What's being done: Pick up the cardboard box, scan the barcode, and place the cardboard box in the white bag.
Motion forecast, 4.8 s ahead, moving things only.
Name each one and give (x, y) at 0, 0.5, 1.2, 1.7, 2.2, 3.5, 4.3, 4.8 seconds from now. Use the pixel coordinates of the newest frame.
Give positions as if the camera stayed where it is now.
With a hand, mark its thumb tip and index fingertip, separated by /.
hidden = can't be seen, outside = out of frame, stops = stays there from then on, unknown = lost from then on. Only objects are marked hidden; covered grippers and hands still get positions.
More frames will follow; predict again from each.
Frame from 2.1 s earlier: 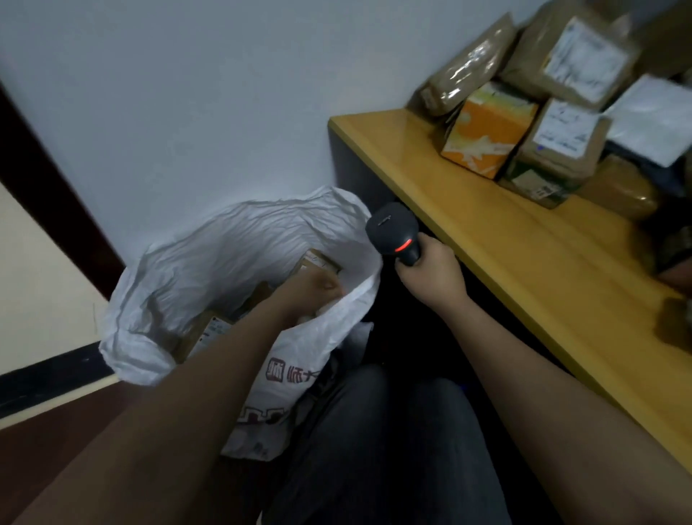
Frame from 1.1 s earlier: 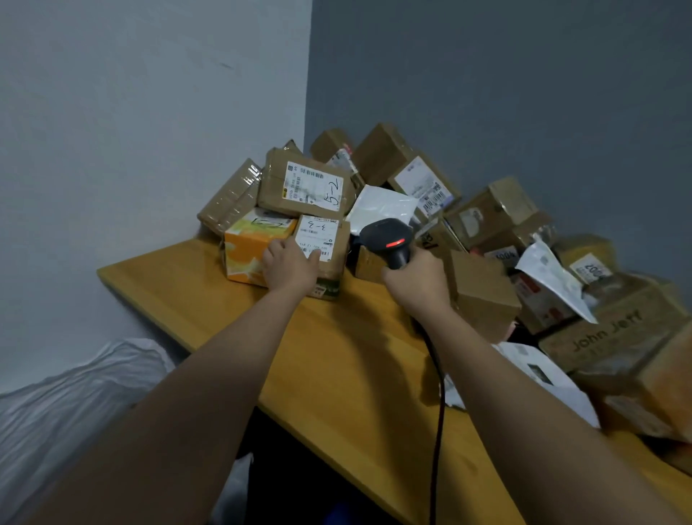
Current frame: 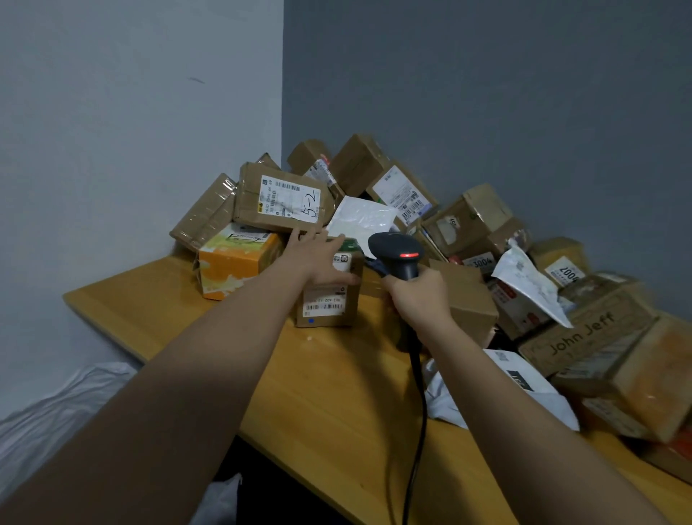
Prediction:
black barcode scanner: (400, 260) (405, 280) (398, 311) (374, 336) (357, 351) (97, 415) (337, 218) (349, 207)
cardboard box with green tape: (329, 288) (302, 318) (291, 332) (275, 318) (269, 322) outside stops
left hand: (360, 276)/(342, 228) (296, 322)/(236, 271) (311, 313)/(291, 261) (272, 337)/(237, 311) (266, 341)/(228, 307) outside (270, 215)/(247, 199) (270, 186)/(253, 182)
right hand: (387, 285)/(389, 288) (388, 305)/(394, 309) (383, 340)/(388, 337) (359, 371)/(367, 371) (347, 393)/(358, 392) (103, 450)/(111, 451) (329, 238)/(332, 242) (342, 227)/(346, 231)

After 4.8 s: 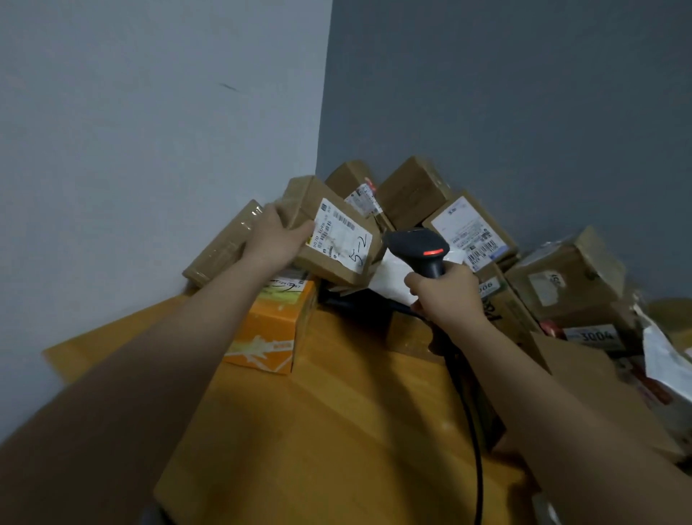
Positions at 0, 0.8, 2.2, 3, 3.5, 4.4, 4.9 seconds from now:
black barcode scanner: (422, 254) (481, 391) outside outside outside (426, 347) (512, 443)
cardboard box marked 5-2: (330, 232) (347, 433) (307, 433) outside hidden hidden hidden
orange and yellow box: (270, 323) (270, 323) (270, 323) (270, 323) (270, 323) (279, 305) (326, 377)
left hand: (313, 221)/(291, 213) (376, 481)/(289, 314) outside/(241, 422) outside outside (310, 318)/(225, 278) (298, 478)/(232, 328)
right hand: (410, 280)/(415, 286) (408, 467)/(413, 402) outside outside outside (403, 376)/(409, 373) (486, 493)/(493, 486)

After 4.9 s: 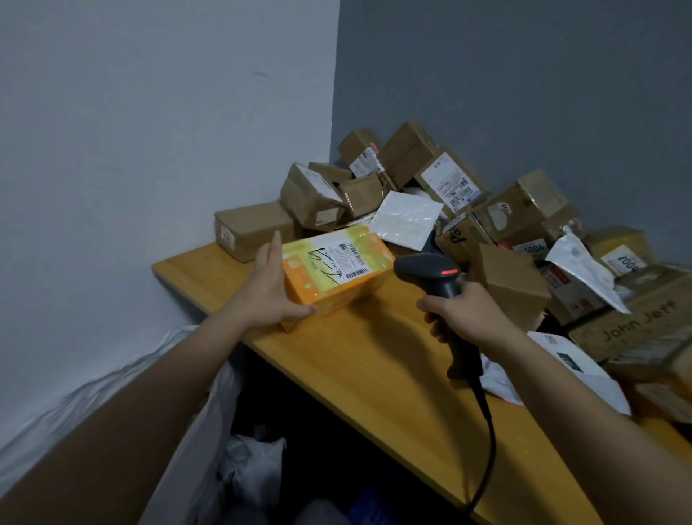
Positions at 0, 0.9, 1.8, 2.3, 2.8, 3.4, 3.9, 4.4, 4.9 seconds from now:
black barcode scanner: (435, 279) (425, 335) (135, 368) (181, 406) (188, 395) (325, 301) (614, 327) (646, 354) (523, 344)
orange and yellow box: (335, 268) (351, 280) (56, 409) (137, 457) (111, 454) (135, 449) stops
pale gray mailer labeled 231: (562, 371) (562, 371) (562, 371) (562, 371) (562, 371) (562, 371) (562, 371) (545, 385) (449, 382)
left hand: (318, 311)/(277, 230) (317, 334)/(298, 245) (16, 490)/outside (123, 493)/(113, 443) (141, 433)/(148, 434) (240, 321)/(255, 315) (510, 354)/(492, 328) (499, 372)/(511, 362) (416, 345)/(430, 325)
right hand: (419, 305)/(424, 303) (415, 366)/(419, 365) (149, 400)/(153, 406) (185, 432)/(189, 425) (191, 419)/(196, 415) (315, 332)/(322, 333) (595, 355)/(600, 361) (625, 378)/(628, 381) (503, 372)/(511, 376)

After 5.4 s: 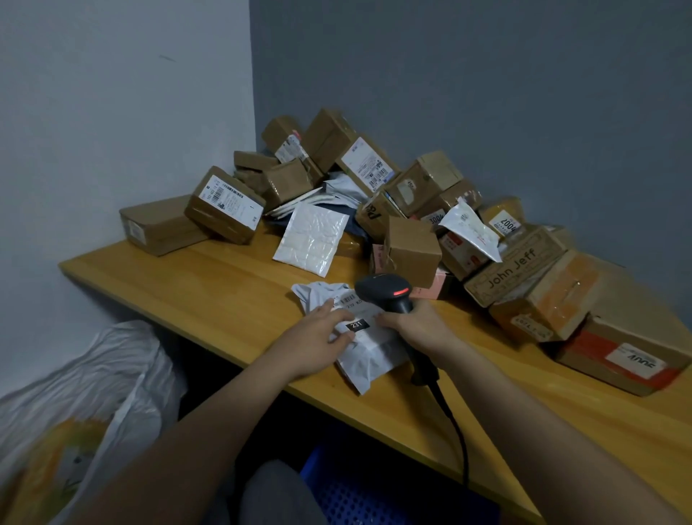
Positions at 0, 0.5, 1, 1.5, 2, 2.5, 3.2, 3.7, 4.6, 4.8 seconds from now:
black barcode scanner: (390, 297) (391, 298) (400, 287) (388, 259) (383, 252) (360, 292) (344, 288) (161, 296) (143, 309) (226, 277)
pale gray mailer labeled 231: (359, 337) (359, 334) (352, 323) (326, 311) (304, 302) (308, 270) (294, 272) (62, 319) (95, 414) (95, 414)
left hand: (356, 331)/(358, 314) (351, 315)/(319, 310) (330, 302)/(323, 292) (305, 284)/(307, 272) (274, 269)/(274, 271) (280, 255)/(282, 257) (265, 255)/(268, 255) (5, 297)/(10, 305) (49, 333)/(57, 325) (119, 286)/(127, 278)
right hand: (375, 318)/(380, 311) (376, 320)/(381, 320) (384, 310)/(390, 309) (360, 278)/(374, 267) (358, 275)/(366, 268) (347, 320)/(356, 323) (332, 317)/(335, 314) (154, 333)/(165, 328) (143, 337)/(147, 337) (221, 304)/(225, 303)

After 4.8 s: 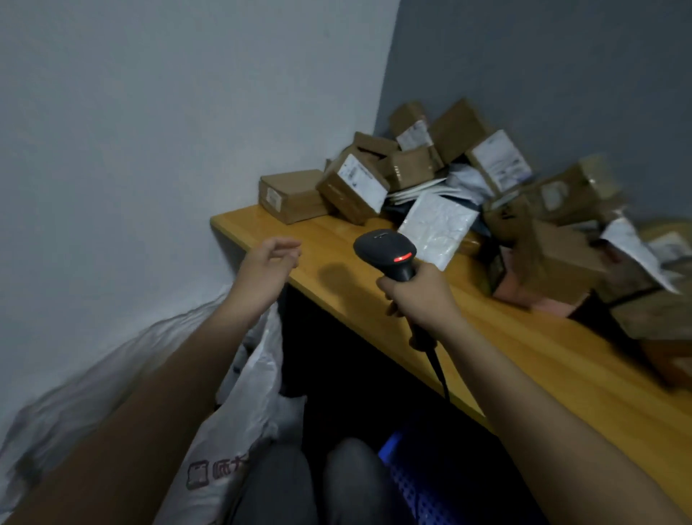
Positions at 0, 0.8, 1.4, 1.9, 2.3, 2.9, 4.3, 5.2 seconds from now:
black barcode scanner: (390, 258) outside outside outside (626, 253) (587, 254) (440, 264) (279, 295)
small white mailer with red logo: (638, 251) (638, 251) (648, 252) (637, 258) (533, 277) (481, 277) (375, 250) hidden
left hand: (295, 248)/(303, 242) (604, 271)/(582, 240) (627, 237)/(608, 229) (631, 202)/(627, 176) (555, 215)/(560, 191) (450, 259)/(449, 253) (355, 251)/(350, 241) (189, 339)/(180, 343)
right hand: (381, 282)/(385, 283) outside outside outside (577, 278)/(597, 260) (558, 273)/(569, 278) (428, 295)/(434, 296) (277, 320)/(287, 321)

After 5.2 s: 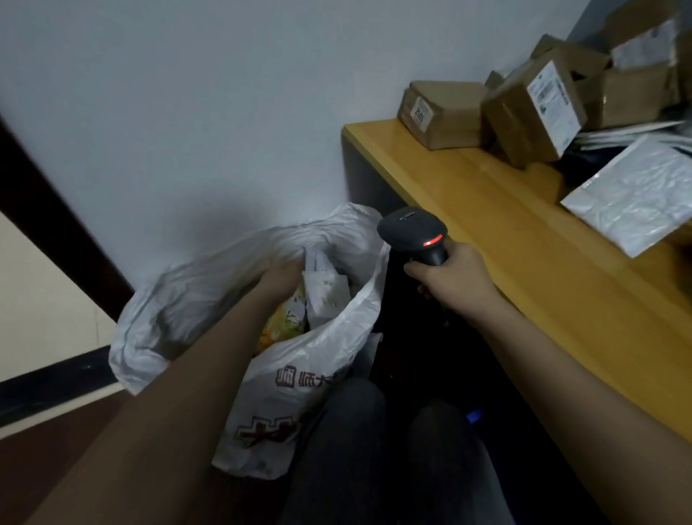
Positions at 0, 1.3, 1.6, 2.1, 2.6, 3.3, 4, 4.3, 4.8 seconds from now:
black barcode scanner: (417, 236) outside outside outside outside outside outside outside outside
cardboard box marked 4-2: hidden outside outside outside outside (691, 309) outside outside outside
left hand: (303, 255)/(292, 257) outside outside outside outside (649, 267)/(641, 209) (664, 291)/(633, 245) (686, 296)/(644, 239) (674, 271)/(609, 196)
right hand: (408, 264)/(419, 268) outside outside outside outside outside outside outside outside

